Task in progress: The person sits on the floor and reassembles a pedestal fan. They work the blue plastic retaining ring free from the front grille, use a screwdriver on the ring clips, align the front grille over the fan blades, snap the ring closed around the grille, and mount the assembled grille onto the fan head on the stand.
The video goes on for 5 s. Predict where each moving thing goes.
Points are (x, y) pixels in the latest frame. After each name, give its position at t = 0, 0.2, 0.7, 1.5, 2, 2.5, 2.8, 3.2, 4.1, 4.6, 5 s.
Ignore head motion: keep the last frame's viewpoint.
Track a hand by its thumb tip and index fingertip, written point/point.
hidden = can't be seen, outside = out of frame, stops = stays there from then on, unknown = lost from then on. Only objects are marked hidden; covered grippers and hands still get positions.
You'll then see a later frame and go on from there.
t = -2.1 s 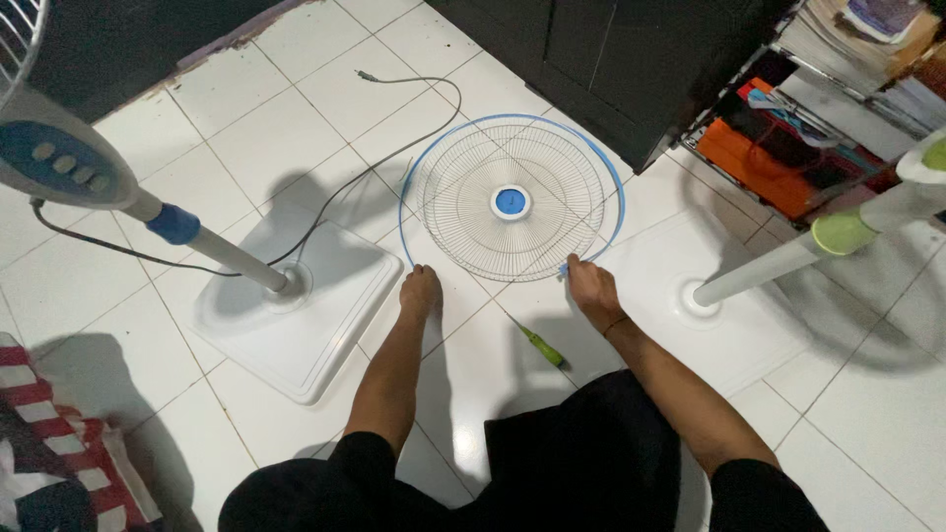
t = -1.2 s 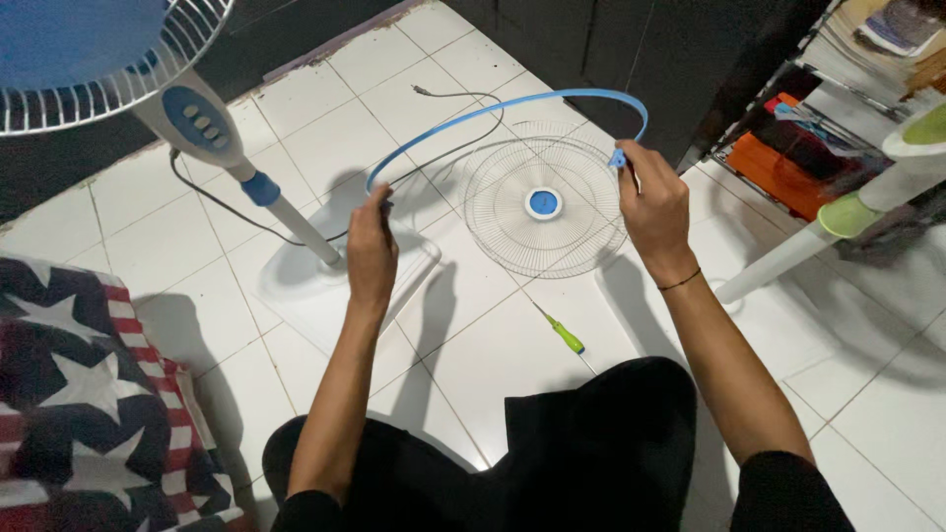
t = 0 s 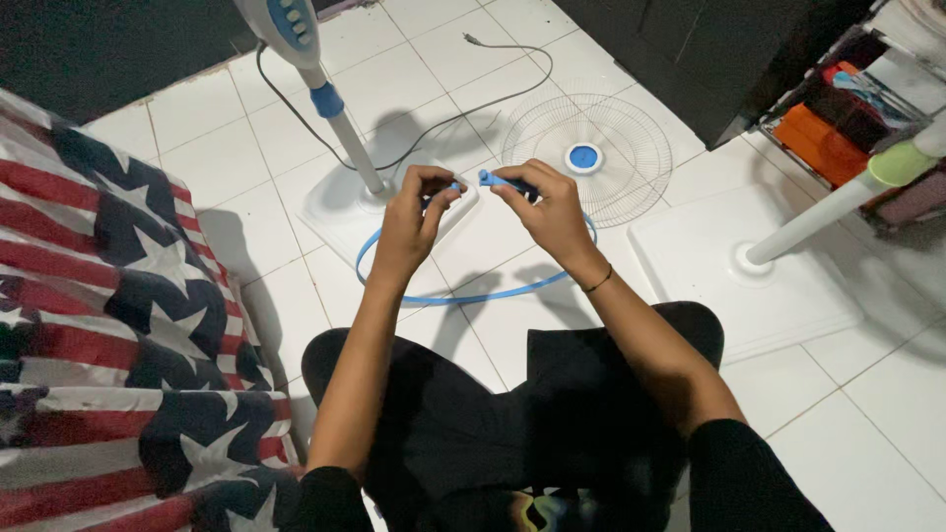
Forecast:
blue plastic retaining ring: (476, 244) (479, 247) (481, 241) (492, 217) (495, 203) (504, 219) (502, 223) (502, 220) (510, 248) (510, 269) (508, 276)
left hand: (453, 189)/(447, 177) (470, 208)/(455, 186) (479, 208)/(475, 188) (491, 184)/(489, 175) (492, 168)/(492, 159) (490, 171)/(492, 161) (488, 174)/(489, 165) (487, 170)/(488, 161) (508, 204)/(509, 195) (509, 229)/(509, 216) (508, 235)/(507, 222)
right hand: (495, 190)/(496, 175) (490, 202)/(490, 189) (492, 207)/(493, 193) (616, 155)/(613, 153) (596, 162)/(592, 160) (576, 158)/(584, 157) (577, 159)/(585, 161) (579, 144)/(584, 148) (537, 202)/(532, 197) (526, 226)/(526, 221) (523, 233)/(527, 230)

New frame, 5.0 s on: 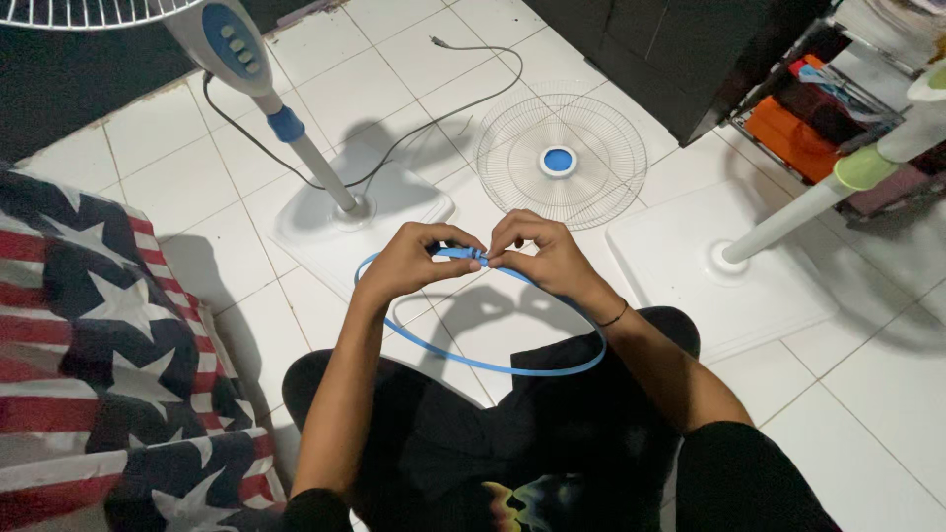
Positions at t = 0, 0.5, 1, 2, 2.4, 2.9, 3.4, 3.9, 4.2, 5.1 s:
blue plastic retaining ring: (480, 312) (482, 316) (481, 312) (484, 280) (480, 272) (485, 283) (484, 282) (484, 278) (487, 281) (485, 273)
left hand: (477, 269)/(476, 253) (479, 270)/(480, 255) (481, 267)/(480, 250) (488, 260)/(476, 245) (490, 257)/(482, 241) (486, 259)/(480, 247) (478, 247)/(472, 233) (480, 241)/(469, 235) (484, 244)/(473, 237) (473, 231)/(464, 235)
right hand: (493, 265)/(496, 262) (496, 259)/(496, 261) (493, 254)/(507, 262) (494, 249)/(503, 251) (493, 245)/(508, 246) (496, 244)/(504, 250) (498, 238)/(514, 245) (486, 252)/(483, 228) (483, 250)/(498, 243) (531, 200)/(530, 194)

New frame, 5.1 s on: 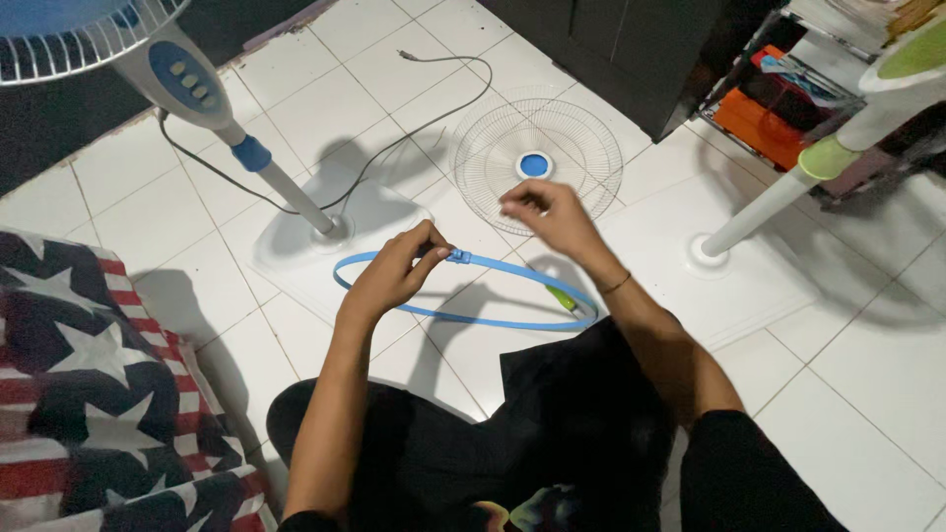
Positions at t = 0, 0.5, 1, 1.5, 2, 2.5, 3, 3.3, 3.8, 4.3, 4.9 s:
blue plastic retaining ring: (466, 290) (460, 253) (461, 251) (464, 269) (450, 295) (442, 325) (442, 335) (444, 337) (443, 338) (437, 336) (437, 323)
left hand: (449, 249)/(441, 252) (426, 212)/(420, 217) (420, 204)/(415, 211) (420, 208)/(415, 215) (422, 222)/(417, 228) (424, 256)/(417, 257) (429, 270)/(420, 271) (424, 264)/(424, 261) (426, 265)/(418, 269) (398, 259)/(398, 263) (403, 282)/(399, 280)
right hand: (507, 210)/(506, 205) (540, 168)/(539, 168) (528, 179)/(529, 178) (507, 156)/(505, 159) (469, 165)/(460, 172) (434, 234)/(432, 235) (440, 262)/(441, 258) (440, 260)/(440, 258) (437, 261)/(438, 257) (437, 279)/(439, 265) (424, 289)/(430, 286)

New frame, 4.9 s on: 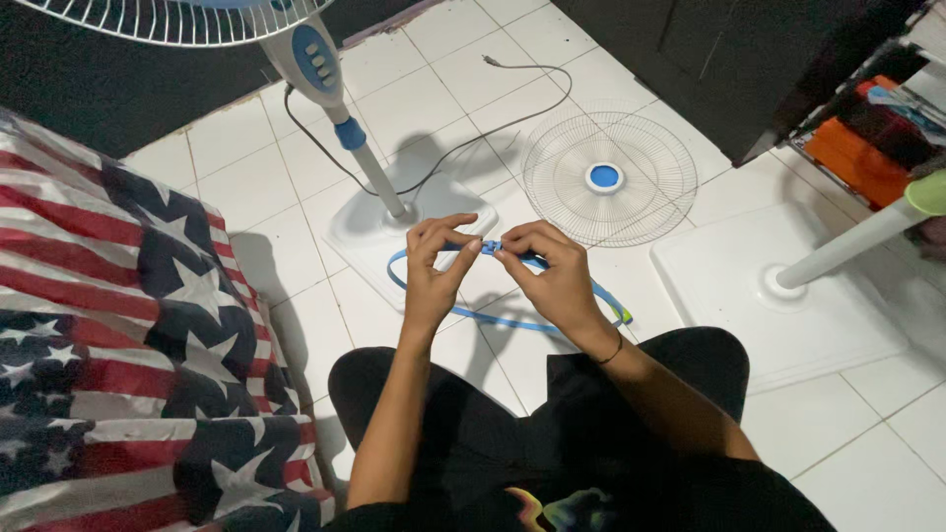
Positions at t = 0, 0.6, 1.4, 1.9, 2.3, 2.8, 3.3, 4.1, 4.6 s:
left hand: (481, 247)/(478, 245) (475, 252)/(473, 250) (475, 257)/(473, 246) (472, 250)/(472, 245) (473, 256)/(473, 247) (472, 254)/(472, 245) (472, 255)/(470, 247) (471, 252)/(466, 232) (469, 249)/(467, 227)

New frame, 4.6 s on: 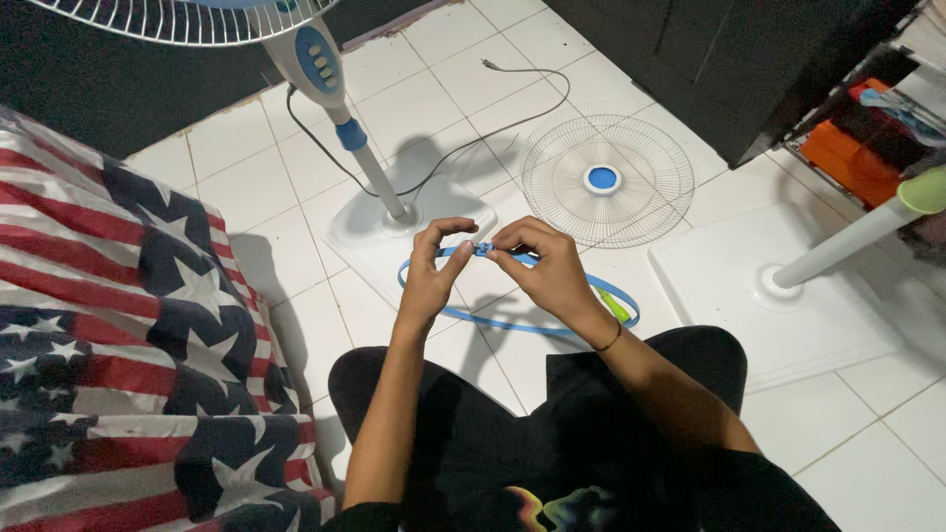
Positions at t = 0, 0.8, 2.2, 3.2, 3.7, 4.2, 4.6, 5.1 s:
blue plastic retaining ring: (517, 291) (520, 289) (501, 270) (482, 269) (474, 273) (468, 276) (470, 272) (459, 272)
green-handled screwdriver: (612, 306) (612, 306) (612, 306) (605, 222) (528, 264) (492, 275) (473, 278) (502, 278)
left hand: (474, 247)/(472, 225) (481, 253)/(474, 223) (453, 231)/(449, 219) (459, 234)/(458, 216) (446, 233)/(446, 215) (436, 235)/(435, 216) (441, 230)/(438, 216) (451, 237)/(448, 221)
right hand: (493, 255)/(498, 251) (496, 255)/(501, 251) (603, 222)/(604, 219) (601, 238)/(605, 229) (533, 265)/(528, 241) (524, 264)/(517, 240) (530, 259)/(522, 235) (536, 270)/(543, 248)

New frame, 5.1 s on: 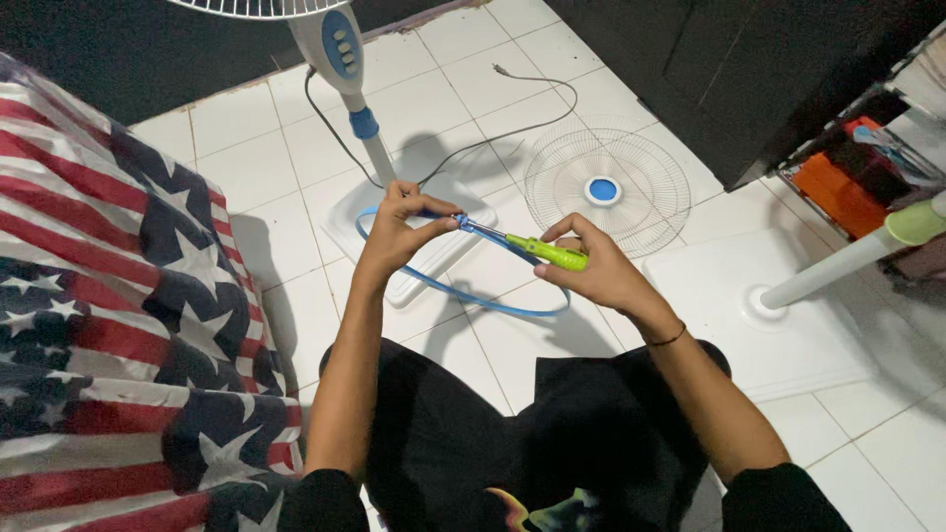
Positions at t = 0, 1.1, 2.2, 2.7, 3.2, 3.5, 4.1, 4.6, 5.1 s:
blue plastic retaining ring: (463, 263) (480, 270) (483, 262) (469, 267) (483, 268) (489, 269) stops
left hand: (458, 228)/(456, 212) (446, 232)/(445, 217) (456, 242)/(452, 220) (462, 244)/(458, 224) (472, 242)/(469, 222) (478, 243)/(475, 221) (474, 240)/(472, 218) stops
right hand: (540, 265)/(548, 245) (542, 248)/(544, 257) (543, 250)/(545, 250) (543, 253)/(546, 243) (545, 258)/(552, 242) (551, 261)/(566, 236) (557, 258)/(572, 233) (561, 244)/(566, 238) (556, 236)/(560, 240)

